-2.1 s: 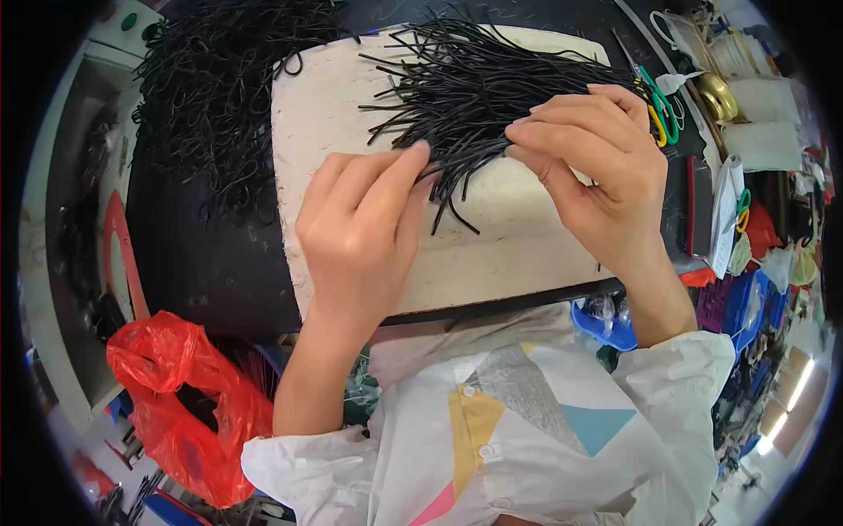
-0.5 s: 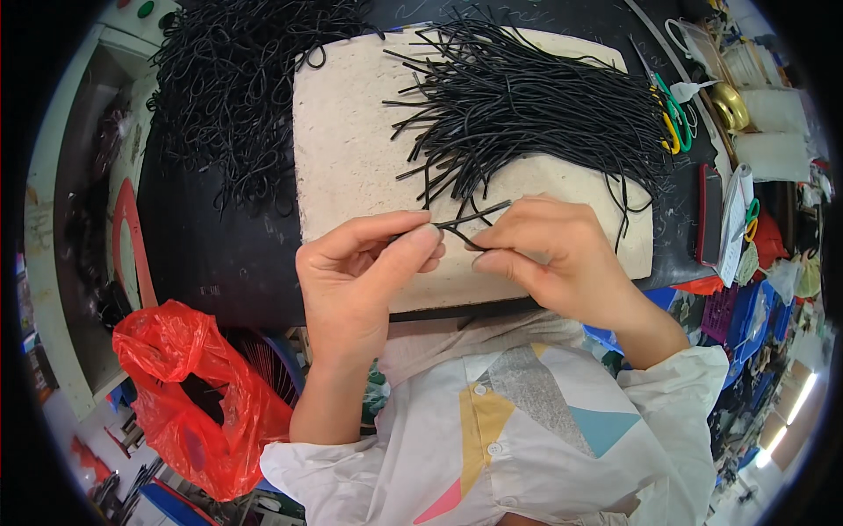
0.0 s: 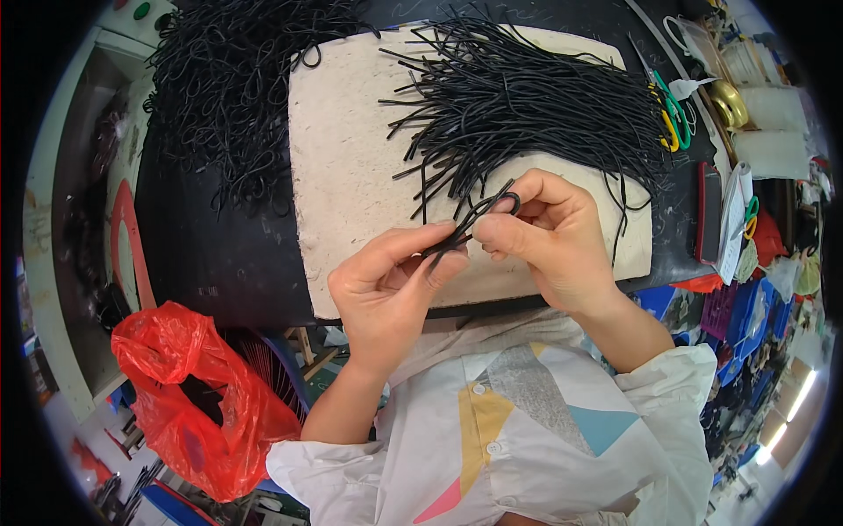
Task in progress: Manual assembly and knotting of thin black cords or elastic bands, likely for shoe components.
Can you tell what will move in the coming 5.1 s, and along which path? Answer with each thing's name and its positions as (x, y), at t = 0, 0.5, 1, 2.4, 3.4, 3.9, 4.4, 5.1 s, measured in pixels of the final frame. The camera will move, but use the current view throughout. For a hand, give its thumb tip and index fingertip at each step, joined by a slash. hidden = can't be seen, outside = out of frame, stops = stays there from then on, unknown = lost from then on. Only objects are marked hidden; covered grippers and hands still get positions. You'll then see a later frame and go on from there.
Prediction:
thin black cord: (468, 224) (479, 278) (457, 230) (463, 246) (469, 261) (465, 256) (461, 245) (456, 253)
left hand: (450, 255)/(443, 227) (494, 297)/(494, 288) (448, 236)/(450, 228) (431, 248)/(437, 239) (448, 260)/(447, 245) (443, 257)/(446, 243) (441, 250)/(441, 231) (435, 257)/(439, 241)
right hand: (488, 226)/(501, 218) (457, 223)/(435, 186) (500, 276)/(485, 252) (489, 251)/(485, 238) (494, 247)/(480, 221) (496, 246)/(482, 231) (486, 237)/(479, 227) (484, 259)/(481, 242)

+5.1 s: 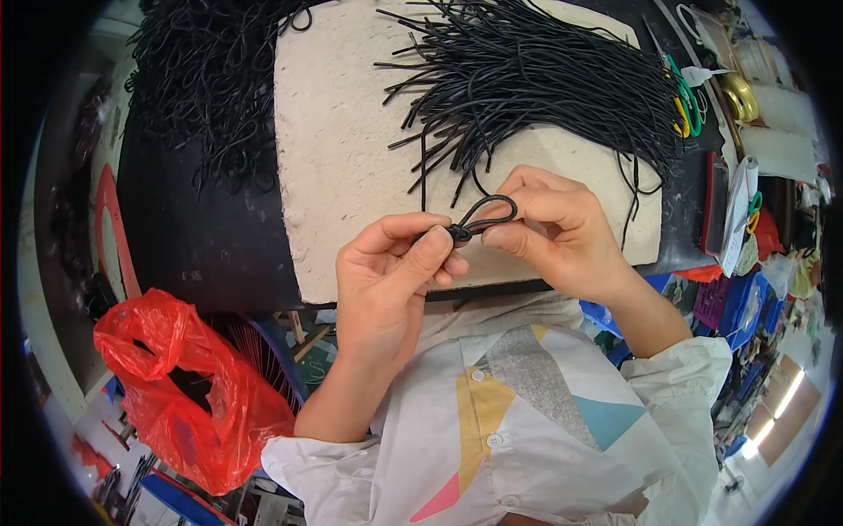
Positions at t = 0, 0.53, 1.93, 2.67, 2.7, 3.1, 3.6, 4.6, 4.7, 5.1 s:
thin black cord: (460, 233) (452, 248) (477, 230) (471, 245) (478, 247) (487, 251) (504, 272) (468, 250) (379, 203) hidden
left hand: (436, 237)/(440, 219) (405, 230)/(417, 234) (465, 263)/(470, 231) (449, 233)/(467, 234) (456, 234)/(470, 237) (478, 255)/(484, 250) (491, 274)/(494, 267) (443, 247)/(442, 222) (356, 213)/(349, 191) (395, 167)/(381, 146)
right hand: (490, 240)/(486, 221) (502, 255)/(521, 246) (482, 230)/(479, 223) (492, 224)/(485, 227) (490, 228)/(485, 229) (495, 241)/(493, 237) (504, 236)/(496, 260) (512, 224)/(501, 217) (525, 188)/(522, 172) (486, 118)/(488, 101)

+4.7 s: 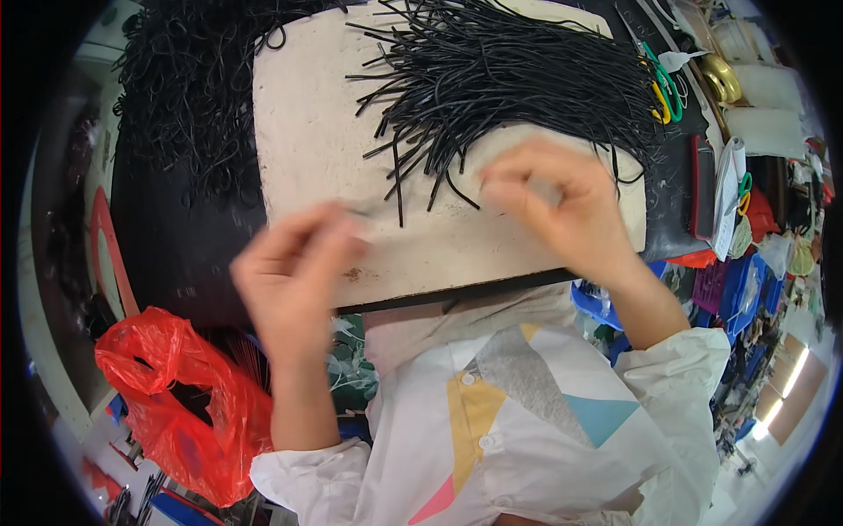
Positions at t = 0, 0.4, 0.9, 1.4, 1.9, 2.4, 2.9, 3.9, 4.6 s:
thin black cord: (395, 160) (395, 160) (388, 184) (409, 214) (416, 224) (441, 218) (441, 266) (457, 258) (443, 238)
left hand: (331, 224)/(324, 204) (366, 177)/(352, 158) (385, 209)/(376, 178) (399, 226)/(388, 195) (391, 242)/(386, 216) (428, 246)/(420, 220) (445, 282)/(447, 265) (442, 265)/(440, 247) (415, 239)/(420, 225)
right hand: (494, 186)/(490, 171) (452, 121)/(453, 104) (441, 169)/(429, 151) (444, 225)/(426, 206) (473, 226)/(475, 223) (459, 222)/(473, 194) (454, 180)/(439, 167) (467, 248)/(457, 246) (473, 236)/(468, 223)

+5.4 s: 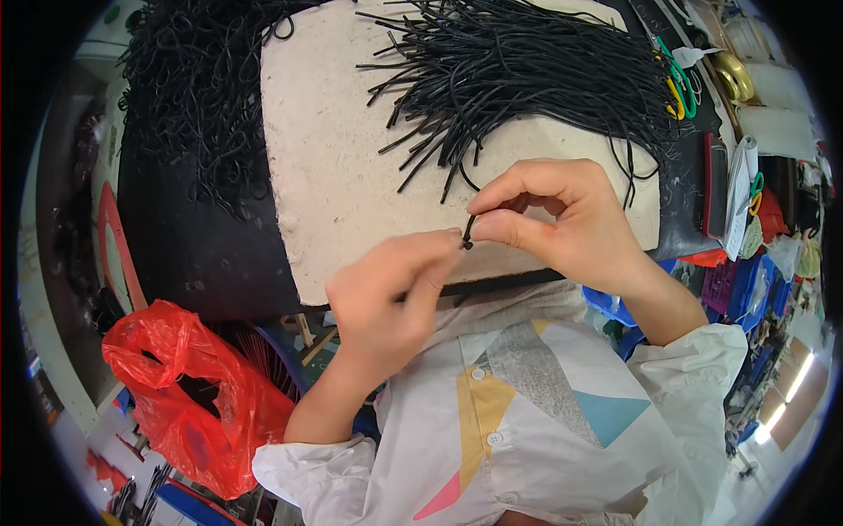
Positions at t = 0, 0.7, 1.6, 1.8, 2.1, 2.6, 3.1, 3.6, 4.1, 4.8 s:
thin black cord: (468, 242) (474, 254) (466, 243) (469, 244) (469, 243) (457, 230) (468, 234) (461, 231) (458, 235) (452, 231)
left hand: (447, 263)/(451, 244) (446, 253)/(458, 236) (446, 243)/(446, 229) (446, 240)/(448, 227) (449, 245)/(449, 225) (439, 237)/(440, 218) (445, 233)/(455, 217) (440, 234)/(445, 214) (431, 227)/(438, 212) (430, 236)/(437, 221)
right hand: (484, 228)/(482, 213) (498, 230)/(472, 211) (496, 235)/(476, 208) (498, 236)/(478, 209) (498, 235)/(482, 213) (490, 229)/(479, 213) (485, 243)/(483, 219) (489, 220)/(484, 213) (485, 221)/(471, 213) (472, 238)/(465, 223)

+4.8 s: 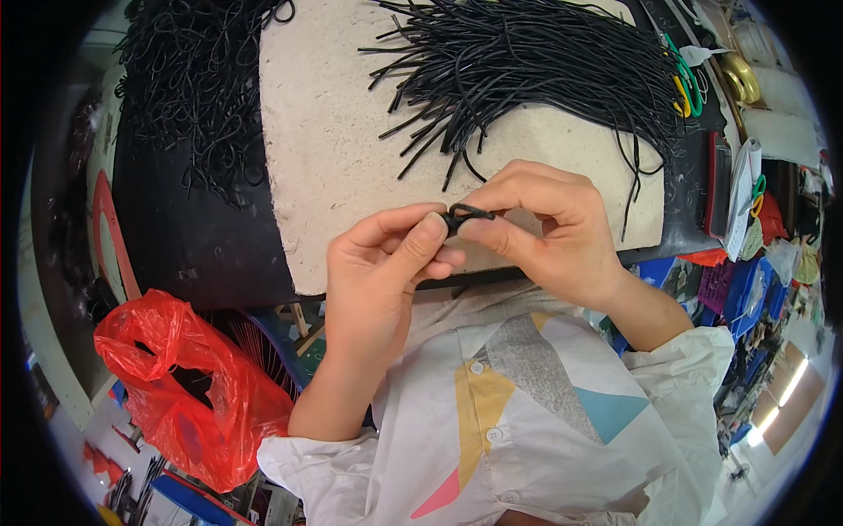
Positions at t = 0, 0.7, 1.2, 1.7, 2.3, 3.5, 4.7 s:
left hand: (430, 224)/(437, 209) (405, 216)/(414, 208) (401, 211)/(414, 206) (428, 238)/(429, 205) (441, 252)/(433, 204) (208, 150)/(195, 130) (446, 210)/(445, 170)
right hand: (473, 228)/(467, 211) (477, 226)/(474, 214) (492, 230)/(486, 204) (493, 199)/(476, 198) (499, 193)/(485, 201) (561, 73)/(560, 63) (490, 196)/(478, 198)

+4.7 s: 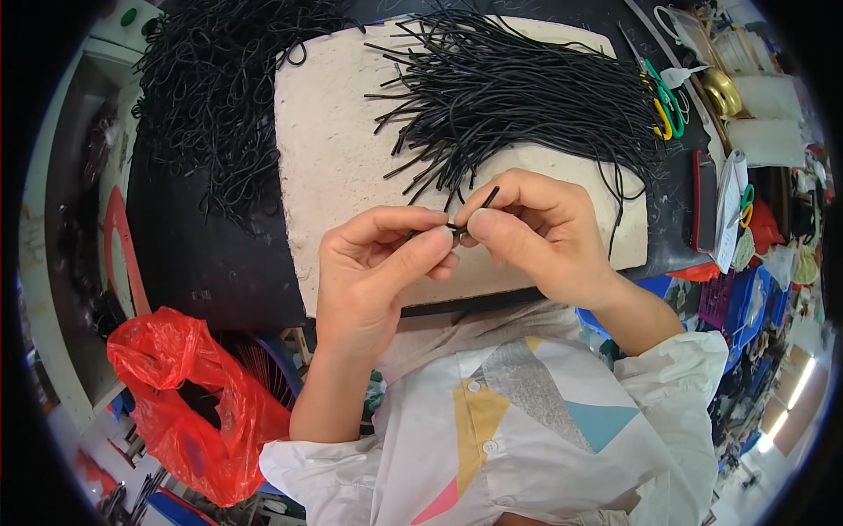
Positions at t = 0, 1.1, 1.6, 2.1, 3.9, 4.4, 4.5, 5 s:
thin black cord: (458, 230) (473, 189) (455, 236) (434, 247) (435, 239) (454, 257) stops
left hand: (443, 241)/(442, 206) (432, 232)/(424, 211) (448, 249)/(446, 238) (413, 252)/(411, 241) (415, 253)/(415, 237) (433, 250)/(441, 247) (433, 252)/(442, 250) (439, 260)/(441, 246)
right hand: (481, 228)/(471, 230) (491, 242)/(494, 228) (483, 202)/(490, 147) (464, 181)/(458, 162) (487, 235)/(479, 224) (481, 243)/(468, 223) (482, 247)/(468, 228) (480, 259)/(470, 242)

